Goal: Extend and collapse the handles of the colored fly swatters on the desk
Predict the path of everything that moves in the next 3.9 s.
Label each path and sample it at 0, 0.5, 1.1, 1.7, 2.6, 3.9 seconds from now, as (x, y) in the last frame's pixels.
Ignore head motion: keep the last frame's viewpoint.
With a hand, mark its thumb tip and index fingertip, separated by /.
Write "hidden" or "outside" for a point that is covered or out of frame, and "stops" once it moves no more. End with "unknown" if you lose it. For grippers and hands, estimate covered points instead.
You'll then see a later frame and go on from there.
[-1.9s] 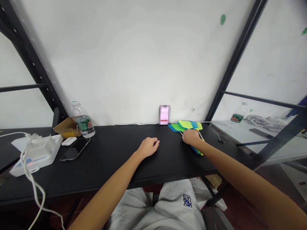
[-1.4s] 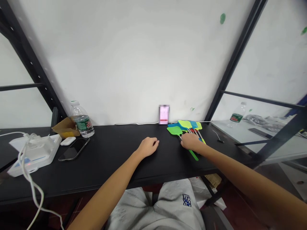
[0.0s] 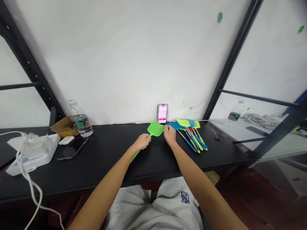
green fly swatter: (150, 136) (153, 137) (153, 136) (154, 137) (162, 133) (156, 135)
right hand: (167, 125)/(164, 130) (167, 126)/(165, 132) (168, 125)/(165, 131) (169, 125)/(165, 131) (174, 123)/(170, 129) (152, 132)/(157, 139)

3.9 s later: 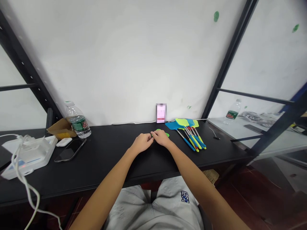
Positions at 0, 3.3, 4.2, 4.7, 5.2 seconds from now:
left hand: (153, 138)/(150, 143) (145, 139)/(143, 139) (146, 138)/(145, 139) stops
right hand: (151, 132)/(155, 139) (170, 123)/(167, 129) (168, 123)/(166, 129) unknown

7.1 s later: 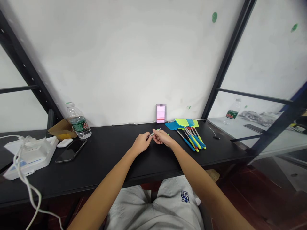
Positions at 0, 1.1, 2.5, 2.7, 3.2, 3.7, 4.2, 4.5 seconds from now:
right hand: (152, 130)/(155, 138) (152, 130)/(155, 136) (159, 134)/(162, 135) (159, 132)/(162, 137) (172, 126)/(169, 127) (170, 125)/(168, 128) (168, 126)/(168, 129) (166, 126)/(167, 128)

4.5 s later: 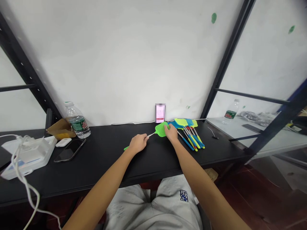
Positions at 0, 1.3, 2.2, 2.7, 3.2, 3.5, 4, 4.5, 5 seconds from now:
green fly swatter: (152, 134) (146, 133) (128, 137) (125, 136) (124, 139) stops
blue fly swatter: (180, 135) (180, 135) (174, 136) (162, 136) (151, 147) (151, 147) (153, 141) (153, 134) (160, 125)
blue swatter handle grip: (188, 144) (188, 144) (188, 146) (185, 147) (182, 149) (179, 150) (171, 136) (170, 135) (165, 130)
left hand: (148, 138)/(146, 141) (144, 135)/(142, 138) (130, 138)/(129, 137) (127, 136)/(124, 134) (138, 136)/(135, 135) (138, 137)/(135, 135) (139, 135)/(134, 136) (130, 125)/(132, 129) (145, 133)/(143, 134)
right hand: (165, 125)/(167, 128) (169, 125)/(169, 128) (170, 133)/(173, 130) (160, 134)/(162, 135) (148, 143)/(154, 141) (149, 150)/(152, 146) (152, 140)/(153, 140) (153, 137)/(155, 137) (159, 125)/(161, 132)

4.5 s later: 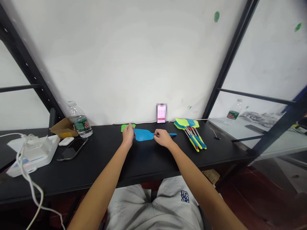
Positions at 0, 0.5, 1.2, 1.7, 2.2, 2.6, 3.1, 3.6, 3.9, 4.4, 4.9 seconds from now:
blue fly swatter: (154, 134) (161, 125) (167, 130) (168, 131) (169, 131) (171, 130) (176, 130) (171, 129) (160, 132) (157, 135) (155, 136)
blue swatter handle grip: (171, 135) (167, 130) (153, 137) (155, 140) (156, 140) (157, 139) (146, 136) stops
left hand: (131, 124)/(134, 129) (146, 133)/(144, 134) (154, 139)/(151, 136) (158, 141)/(155, 144) (159, 141)/(156, 145) (159, 140)/(155, 145) (148, 136)/(145, 139) (147, 134)/(145, 135) (156, 137)/(154, 140) (157, 140)/(154, 145) (155, 138)/(154, 143)
right hand: (154, 136)/(156, 137) (160, 125)/(162, 132) (171, 121)/(167, 128) (171, 123)/(170, 129) (173, 123)/(173, 129) (174, 122)/(175, 129) (175, 123)/(176, 127) (171, 124)/(168, 128) (159, 126)/(156, 133) (157, 129)/(158, 135) (152, 131)/(156, 137)

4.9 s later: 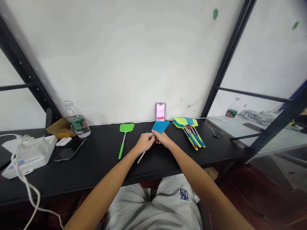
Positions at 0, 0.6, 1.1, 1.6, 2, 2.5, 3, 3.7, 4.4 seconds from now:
blue fly swatter: (154, 135) (155, 133) (163, 128) (157, 133) (158, 133) (158, 133) (160, 133) (155, 130) (154, 129)
left hand: (154, 137)/(153, 143) (156, 135)/(154, 140) (155, 135)/(153, 140) (155, 142)/(153, 144) (154, 144)/(153, 144) (154, 145)/(151, 144) (154, 143)/(152, 144) (152, 137)/(151, 141) (152, 136)/(151, 140)
right hand: (151, 131)/(155, 137) (155, 125)/(156, 132) (162, 127)/(165, 131) (161, 131)/(164, 133) (162, 132)/(166, 130) (163, 132)/(168, 131) (162, 130)/(164, 133) (158, 127)/(159, 129) (158, 127)/(159, 131)

